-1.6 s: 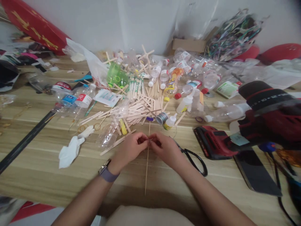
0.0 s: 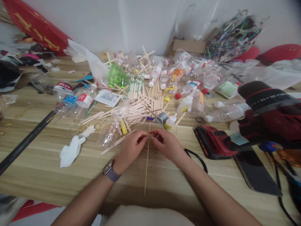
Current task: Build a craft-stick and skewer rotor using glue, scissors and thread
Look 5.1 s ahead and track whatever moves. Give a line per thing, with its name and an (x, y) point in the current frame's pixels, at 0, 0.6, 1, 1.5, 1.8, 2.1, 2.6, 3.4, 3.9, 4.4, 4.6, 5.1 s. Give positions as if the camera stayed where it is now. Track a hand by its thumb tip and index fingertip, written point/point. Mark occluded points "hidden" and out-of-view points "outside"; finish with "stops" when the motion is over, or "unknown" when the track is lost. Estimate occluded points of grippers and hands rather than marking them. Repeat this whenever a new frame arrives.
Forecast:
wooden skewer rotor with purple cap: (148, 148) (150, 149) (150, 150) (148, 154) (149, 154) (149, 154) (149, 154) (148, 153) (153, 150) (150, 153) stops
left hand: (147, 137)/(149, 139) (143, 139)/(146, 142) (145, 140)/(144, 146) (151, 132)/(147, 143) (155, 132)/(149, 142) (155, 134)/(150, 143) (155, 135)/(151, 144) (152, 132)/(146, 141) (147, 125)/(141, 136) (151, 125)/(145, 135) (151, 126)/(147, 136) (153, 125)/(149, 135)
right hand: (153, 137)/(150, 137) (161, 141)/(162, 143) (160, 138)/(163, 140) (152, 140)/(155, 142) (152, 140)/(156, 140) (152, 140)/(156, 140) (153, 141)/(157, 142) (153, 140)/(157, 141) (157, 132)/(161, 135) stops

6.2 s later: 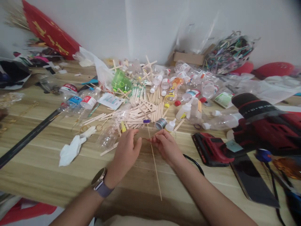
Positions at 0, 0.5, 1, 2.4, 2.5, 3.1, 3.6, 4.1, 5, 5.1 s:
wooden skewer rotor with purple cap: (153, 154) (153, 154) (152, 155) (159, 157) (159, 157) (161, 155) (160, 155) (157, 156) (156, 156) (155, 156)
thin tan rubber band: (148, 139) (150, 140) (150, 140) (152, 143) (153, 143) (154, 142) (153, 142) (151, 142) (147, 142) (147, 142)
left hand: (140, 139)/(141, 135) (149, 141)/(151, 144) (151, 139)/(152, 144) (151, 140)/(152, 145) (151, 140)/(153, 144) (151, 142)/(154, 143) (151, 142)/(155, 143) (148, 142)/(151, 143) (152, 148)/(154, 153) (153, 147)/(153, 152)
right hand: (154, 134)/(157, 137) (154, 135)/(157, 137) (154, 132)/(157, 134) (146, 142)/(149, 145) (148, 143)/(150, 145) (153, 146)/(152, 144) (147, 148)/(146, 139) (152, 143)/(151, 144) (149, 142)/(153, 148) (149, 143)/(152, 149)

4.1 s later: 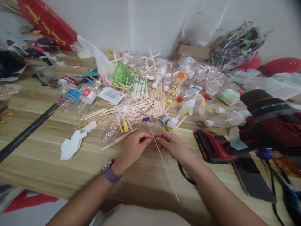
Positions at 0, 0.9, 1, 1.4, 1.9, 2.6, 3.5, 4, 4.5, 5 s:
wooden skewer rotor with purple cap: (159, 152) (158, 153) (157, 153) (156, 154) (154, 151) (153, 151) (154, 152) (147, 150) stops
thin tan rubber band: (153, 139) (149, 138) (149, 138) (148, 143) (152, 142) (152, 137) (153, 138) (149, 138) (151, 142) (150, 145)
left hand: (150, 139)/(153, 139) (155, 144)/(156, 149) (155, 144)/(156, 149) (137, 130)/(139, 130) (148, 141)/(149, 137) (149, 137)/(154, 138) (150, 138)/(154, 140) (147, 134)/(148, 137) (147, 137)/(150, 134) (148, 138)/(151, 140)
right hand: (154, 140)/(153, 140) (151, 139)/(154, 145) (151, 140)/(154, 145) (149, 139)/(156, 145) (150, 135)/(153, 139) (150, 134)/(155, 138) (151, 136)/(152, 141) (150, 138)/(149, 143) (154, 139)/(153, 143) (151, 137)/(150, 143)

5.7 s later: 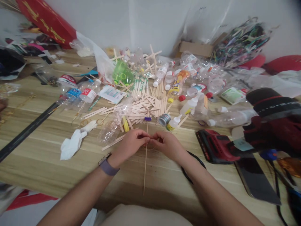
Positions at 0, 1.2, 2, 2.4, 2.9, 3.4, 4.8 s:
wooden skewer rotor with purple cap: (146, 149) (147, 149) (148, 150) (148, 150) (150, 150) (153, 149) (155, 150)
thin tan rubber band: (151, 144) (151, 144) (151, 142) (149, 139) (150, 139) (153, 136) (154, 137)
left hand: (149, 138)/(151, 139) (149, 139)/(152, 138) (145, 136)/(148, 139) (145, 136)/(149, 141) (146, 136)/(149, 140) (144, 135)/(147, 137) (151, 141)/(141, 144)
right hand: (149, 140)/(151, 144) (152, 137)/(147, 138) (154, 136)/(151, 137) (152, 138)/(152, 141) (153, 138)/(153, 140) (160, 135)/(163, 139) (158, 133)/(164, 136)

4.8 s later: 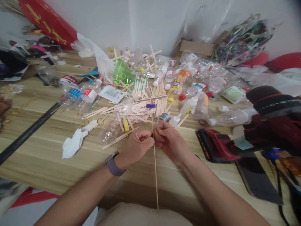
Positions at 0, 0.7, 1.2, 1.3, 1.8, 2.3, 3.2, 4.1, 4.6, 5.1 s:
wooden skewer rotor with purple cap: (154, 148) (155, 149) (152, 148) (151, 148) (150, 148) (151, 149) (152, 152) (151, 126) (140, 117) (143, 123)
left hand: (151, 140)/(141, 143) (152, 140)/(143, 146) (148, 142)/(147, 140) (146, 144)/(147, 136) (144, 134)/(146, 133) (152, 138)/(151, 134) (153, 136)/(150, 142) (153, 124)/(152, 128) (133, 104)/(132, 111) (139, 113)/(136, 118)
right hand: (157, 132)/(163, 134) (158, 132)/(165, 136) (155, 133)/(158, 136) (155, 134)/(158, 136) (154, 133)/(157, 136) (155, 134)/(158, 136) (157, 134)/(158, 138) (160, 143)/(162, 153) (167, 148)/(168, 154) (184, 146)/(182, 149)

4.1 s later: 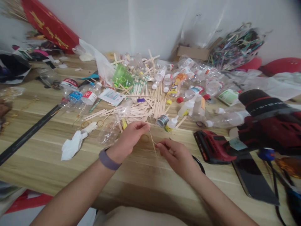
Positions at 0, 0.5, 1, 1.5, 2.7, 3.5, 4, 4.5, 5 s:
wooden skewer rotor with purple cap: (149, 127) (138, 119) (141, 125) (154, 138) (161, 155) (165, 162) (163, 162) (160, 163) (159, 162)
left hand: (151, 126)/(150, 129) (132, 107)/(131, 113) (137, 115)/(135, 120) (152, 126)/(148, 132) (163, 148)/(160, 154) (159, 154)/(163, 158) (158, 153)/(158, 158) (161, 154)/(155, 159) (158, 152)/(160, 159)
right hand: (158, 145)/(160, 154) (164, 149)/(166, 156) (181, 147)/(179, 150) (177, 142)/(177, 149) (158, 143)/(166, 152) (163, 140)/(164, 148) (161, 144)/(163, 154) (157, 164)/(155, 168) (153, 148)/(157, 158)

